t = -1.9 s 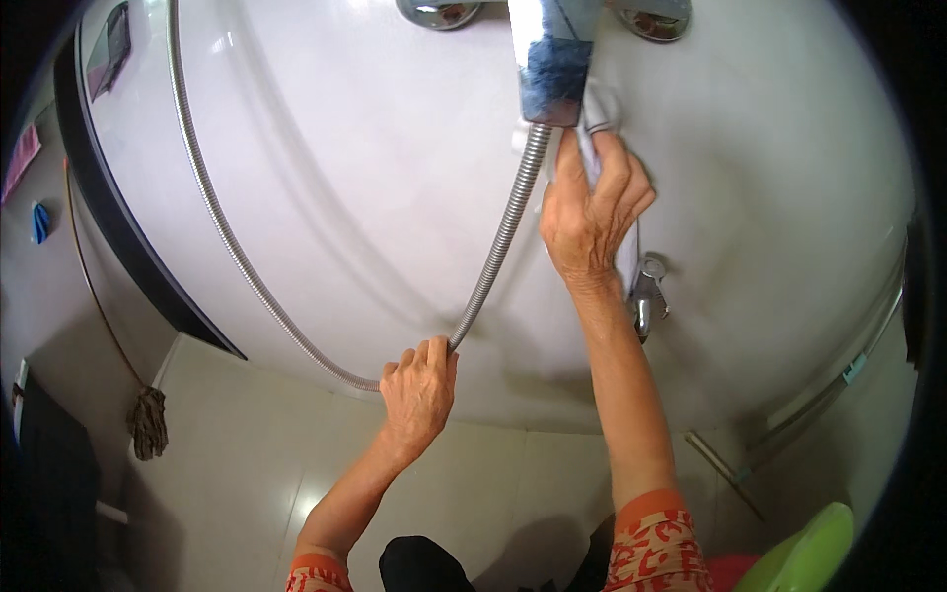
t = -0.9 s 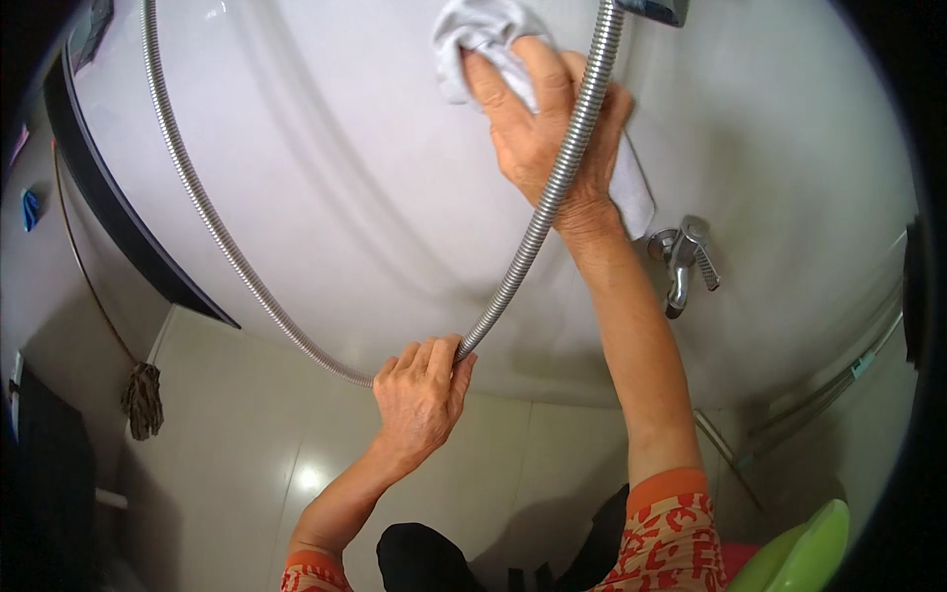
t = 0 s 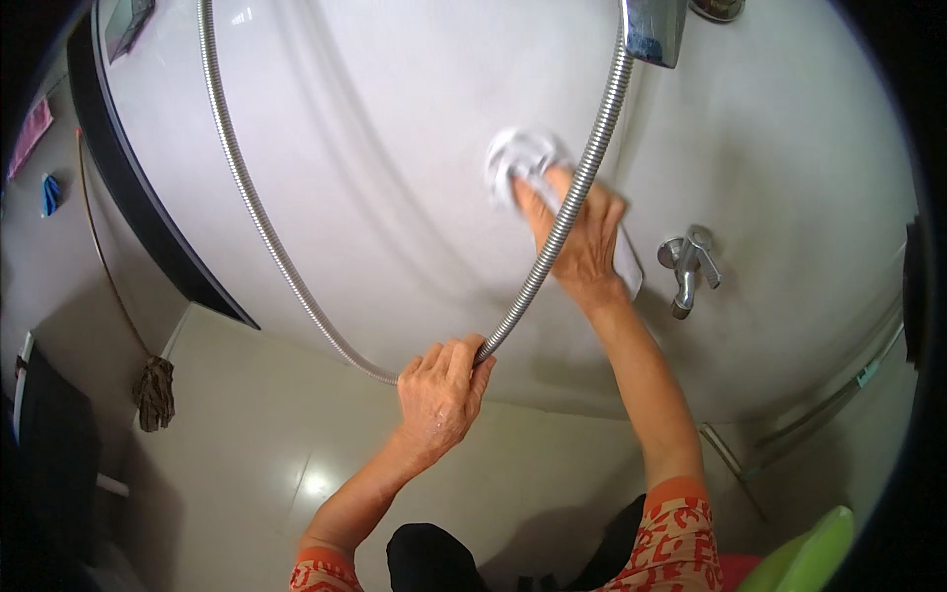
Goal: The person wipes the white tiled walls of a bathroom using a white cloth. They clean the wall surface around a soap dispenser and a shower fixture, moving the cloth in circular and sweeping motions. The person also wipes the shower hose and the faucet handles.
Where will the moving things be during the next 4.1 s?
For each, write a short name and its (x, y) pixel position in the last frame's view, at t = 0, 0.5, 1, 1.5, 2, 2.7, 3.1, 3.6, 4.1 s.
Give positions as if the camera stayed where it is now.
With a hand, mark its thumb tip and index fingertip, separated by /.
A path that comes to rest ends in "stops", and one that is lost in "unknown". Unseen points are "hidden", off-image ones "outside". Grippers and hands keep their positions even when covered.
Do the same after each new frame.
white cloth: (530, 163) (415, 163) (455, 281) (575, 214) (547, 291) (727, 323) (676, 276) (765, 340) (714, 269)
metal shower hose: (376, 371) (368, 373) (384, 374) (407, 353) (444, 332) (423, 324) (409, 324) (412, 325) (444, 336)
left hand: (485, 360)/(477, 346) (476, 368)/(468, 353) (466, 352)/(459, 340) (470, 337)/(463, 325) (475, 315)/(467, 299) (444, 305)/(461, 285) (438, 306)/(459, 282) (441, 310)/(456, 287) (550, 343)/(567, 325)
right hand: (524, 201)/(531, 183) (429, 202)/(406, 186) (472, 298)/(459, 292) (562, 248)/(551, 228) (550, 310)/(550, 300) (700, 331)/(726, 327) (660, 293)/(680, 281) (749, 347)/(765, 344) (700, 293)/(717, 277)

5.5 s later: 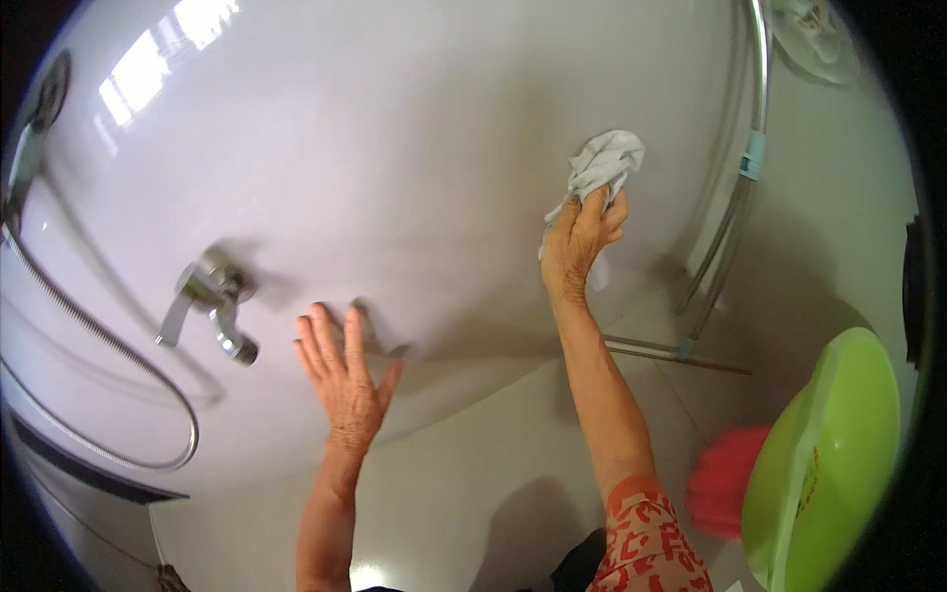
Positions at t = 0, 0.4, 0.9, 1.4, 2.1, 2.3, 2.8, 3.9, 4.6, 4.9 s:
white cloth: (599, 172) (386, 254) (331, 380) (298, 322) (379, 369) (374, 404) (374, 429) (264, 360) (256, 403) (323, 362)
left hand: (393, 366)/(350, 311) (391, 480)/(347, 435) (366, 510)/(329, 478) (358, 515)/(325, 486) (384, 528)/(358, 498) (404, 518)/(380, 487) (371, 462)/(384, 450) (303, 371)/(270, 354) (272, 374)/(251, 388) (358, 378)/(324, 357)
right hand: (573, 204)/(594, 174) (378, 292)/(368, 278) (349, 392)/(334, 393) (304, 343)/(291, 337) (375, 403)/(366, 406) (391, 400)/(377, 396) (379, 411)/(367, 406) (411, 405)/(399, 401) stops

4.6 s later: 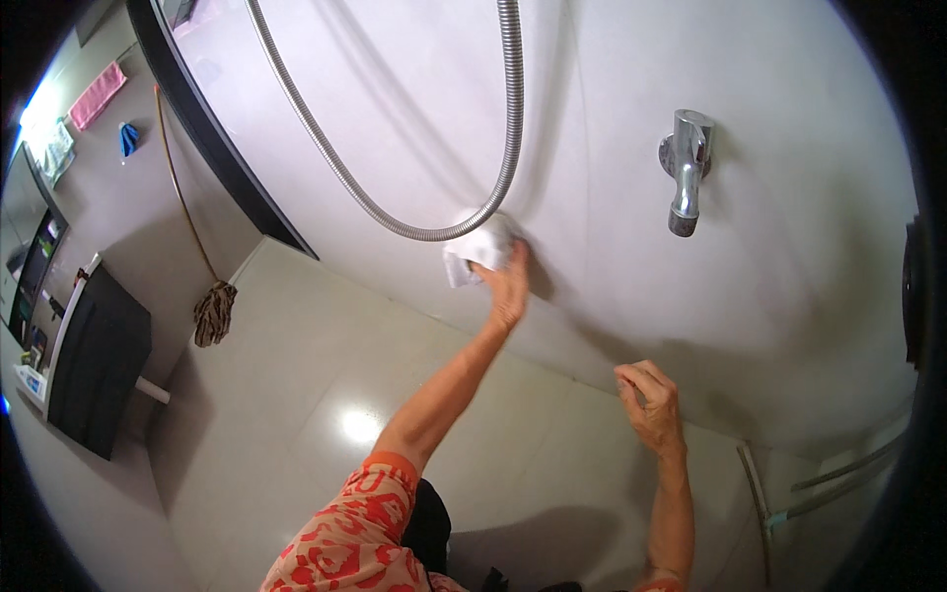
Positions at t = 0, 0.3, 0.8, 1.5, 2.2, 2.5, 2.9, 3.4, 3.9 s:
white cloth: (476, 252) (571, 276) (605, 335) (824, 239) hidden hidden hidden hidden hidden
left hand: (520, 244)/(481, 237) (584, 315)/(576, 273) (607, 349)/(624, 337) (789, 307)/(803, 242) (810, 257)/(827, 205) (813, 273)/(841, 228) (797, 264)/(817, 210) (850, 275)/(864, 210) (854, 282)/(868, 218)
right hand: (625, 383)/(622, 372) (630, 385)/(629, 370) (626, 375)/(654, 338) (795, 275)/(831, 250) unknown

